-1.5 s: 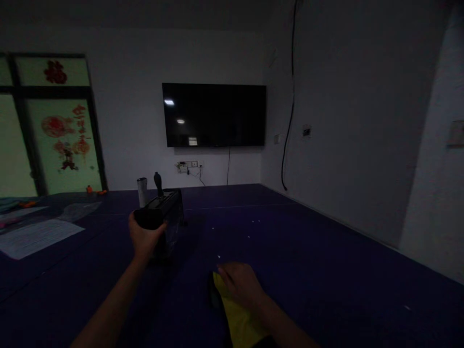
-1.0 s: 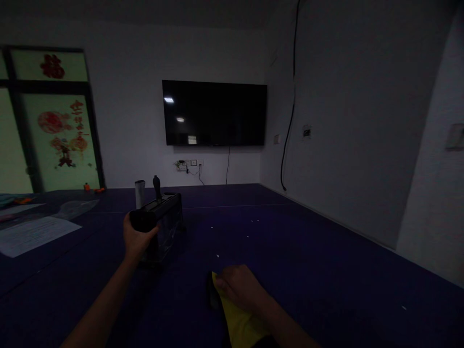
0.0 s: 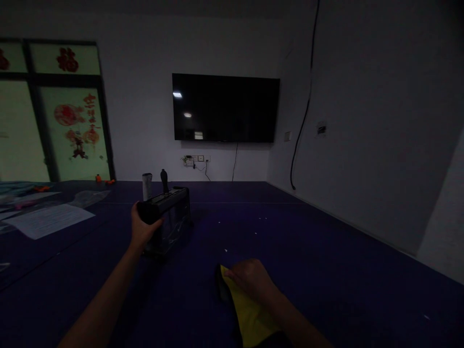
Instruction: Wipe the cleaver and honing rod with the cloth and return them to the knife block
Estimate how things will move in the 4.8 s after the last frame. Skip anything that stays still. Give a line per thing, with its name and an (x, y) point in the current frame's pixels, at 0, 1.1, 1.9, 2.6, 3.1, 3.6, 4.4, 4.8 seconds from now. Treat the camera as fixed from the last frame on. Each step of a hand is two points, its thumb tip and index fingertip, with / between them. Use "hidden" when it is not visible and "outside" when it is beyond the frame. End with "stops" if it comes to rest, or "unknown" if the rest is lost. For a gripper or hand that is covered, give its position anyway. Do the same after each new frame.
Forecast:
steel cleaver: (147, 191) (148, 186) (154, 179) (149, 122) (217, 237) (213, 234) stops
yellow and gray cloth: (247, 310) (247, 307) (255, 313) (254, 314) (255, 316) (255, 316) (246, 322) (251, 311)
left hand: (163, 218)/(140, 201) (150, 178)/(144, 183) (162, 169)/(156, 178) (154, 110)/(143, 109) (218, 278)/(223, 277) (206, 268)/(212, 254) (207, 260)/(208, 269) (208, 259)/(208, 275)
right hand: (224, 273)/(236, 280) (227, 271)/(233, 281) (228, 273)/(236, 282) (229, 268)/(235, 278) (235, 266)/(227, 297) (208, 286)/(211, 301) (218, 296)/(231, 288) (226, 289)/(234, 287)

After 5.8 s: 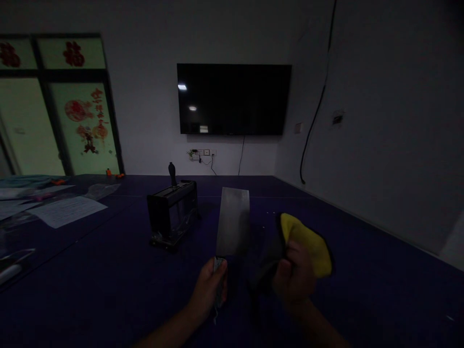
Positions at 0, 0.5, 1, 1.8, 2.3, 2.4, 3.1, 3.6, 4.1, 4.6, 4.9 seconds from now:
steel cleaver: (231, 234) (247, 212) (243, 209) (245, 209) (239, 209) (236, 209) (241, 212) (247, 210) (231, 248) (228, 239) (225, 235)
yellow and gray cloth: (296, 249) (267, 256) (259, 248) (260, 248) (255, 247) (251, 246) (253, 247) (258, 244) (264, 242) (263, 241) (259, 245)
left hand: (225, 260)/(225, 275) (230, 266)/(231, 277) (223, 259)/(228, 271) (225, 260)/(228, 277) (222, 257)/(227, 276) (221, 256)/(225, 273) (220, 255)/(224, 272) (222, 256)/(226, 275) (225, 257)/(227, 276) (220, 253)/(225, 271) (218, 251)/(223, 270)
right hand: (282, 261)/(279, 254) (233, 269)/(225, 252) (222, 296)/(219, 247) (226, 266)/(218, 246) (229, 264)/(216, 245) (231, 268)/(215, 248) (235, 273)/(221, 251) (236, 265)/(228, 241) (243, 255)/(241, 230) (242, 257)/(239, 231) (239, 263)/(234, 237)

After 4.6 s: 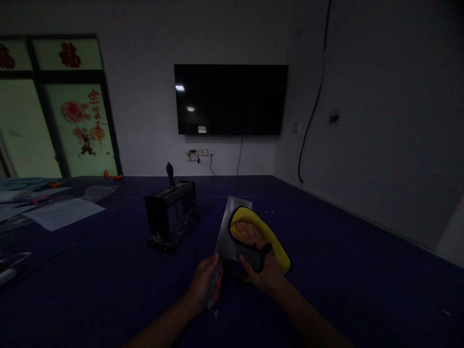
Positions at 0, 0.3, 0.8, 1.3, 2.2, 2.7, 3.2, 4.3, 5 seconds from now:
steel cleaver: (226, 238) (223, 234) (240, 208) (233, 255) (241, 248) (239, 256) (241, 252) (234, 240) (221, 233)
yellow and gray cloth: (261, 240) (257, 244) (253, 247) (265, 241) (269, 245) (272, 246) (270, 247) (263, 247) (253, 252)
left hand: (218, 252)/(224, 271) (217, 251)/(222, 269) (221, 256)/(220, 273) (230, 266)/(225, 282) (229, 265)/(226, 282) (232, 268)/(225, 285) (231, 267)/(225, 284) (221, 256)/(224, 274) (212, 249)/(218, 267)
right hand: (241, 256)/(238, 230) (238, 263)/(232, 236) (238, 270)/(229, 242) (243, 257)/(241, 229) (254, 243)/(258, 219) (250, 246)/(252, 222) (254, 241)/(258, 219) (247, 247)/(250, 223) (233, 264)/(227, 239)

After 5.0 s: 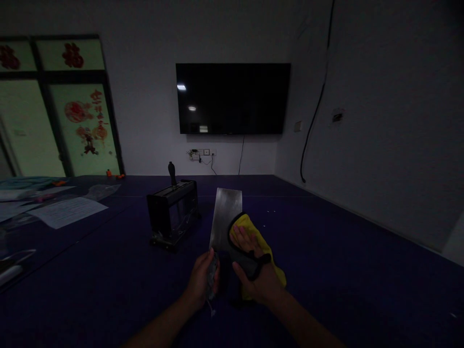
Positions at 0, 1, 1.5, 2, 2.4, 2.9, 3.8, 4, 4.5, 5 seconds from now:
steel cleaver: (223, 232) (231, 225) (228, 224) (233, 224) (242, 231) (242, 234) (229, 233) (223, 232) (237, 215) (238, 218)
yellow and gray cloth: (254, 251) (257, 252) (258, 253) (261, 250) (247, 266) (254, 270) (250, 263) (249, 261) (241, 263) (241, 265)
left hand: (213, 248)/(219, 266) (221, 255)/(224, 272) (216, 252)/(220, 265) (227, 261)/(217, 259) (231, 268)/(221, 265) (242, 280)/(235, 279) (237, 270)/(229, 286) (237, 270)/(231, 288) (237, 274)/(241, 276) (237, 279)/(241, 273)
right hand: (234, 263)/(229, 238) (235, 260)/(231, 234) (245, 248)/(243, 229) (274, 232)/(254, 237) (251, 238)/(236, 243) (246, 240)/(244, 237) unknown

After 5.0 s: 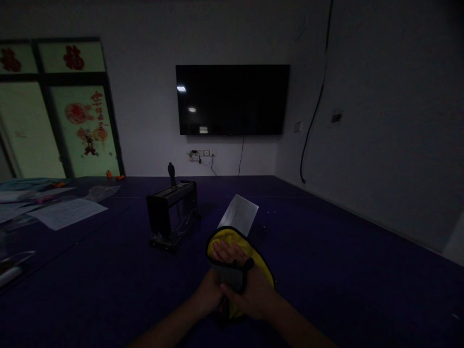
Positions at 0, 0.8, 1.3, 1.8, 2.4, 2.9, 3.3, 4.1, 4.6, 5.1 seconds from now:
steel cleaver: (237, 218) (228, 243) (224, 241) (245, 215) (229, 249) (243, 248) (241, 246) (236, 240) (230, 239) (241, 214)
yellow and gray cloth: (240, 266) (254, 248) (250, 252) (245, 260) (254, 251) (274, 239) (272, 238) (264, 241) (258, 247) (248, 259)
left hand: (237, 280)/(240, 274) (244, 280)/(241, 291) (242, 278)/(238, 290) (241, 279)/(241, 288) (244, 285)/(243, 295) (249, 291)/(242, 295) (249, 287)/(241, 293) (244, 280)/(236, 287) (241, 277)/(235, 286) (240, 276)/(237, 289)
right hand: (221, 287)/(214, 253) (242, 253)/(238, 227) (237, 261)/(236, 232) (226, 282)/(219, 250) (238, 259)/(236, 230) (260, 237)/(260, 214) (260, 237)/(264, 214) (253, 244)/(252, 221) (246, 253)/(247, 226) (233, 278)/(226, 245)

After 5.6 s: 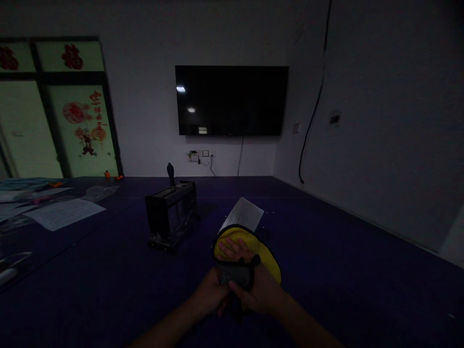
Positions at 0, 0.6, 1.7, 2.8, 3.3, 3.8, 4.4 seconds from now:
steel cleaver: (243, 217) (255, 221) (244, 248) (228, 237) (237, 216) (256, 219) (241, 248)
yellow and gray cloth: (246, 264) (247, 260) (276, 240) (256, 251) (246, 262) (248, 260) (272, 239)
left hand: (239, 279)/(235, 291) (239, 289)/(241, 292) (250, 295)/(242, 296) (240, 287)/(234, 284) (237, 284)/(236, 289) (238, 294)/(241, 296) (244, 298)/(239, 294)
right hand: (228, 286)/(217, 256) (228, 279)/(220, 248) (261, 236)/(265, 213) (240, 256)/(239, 230) (228, 280)/(221, 249) (229, 277)/(223, 245) (259, 238)/(260, 215)

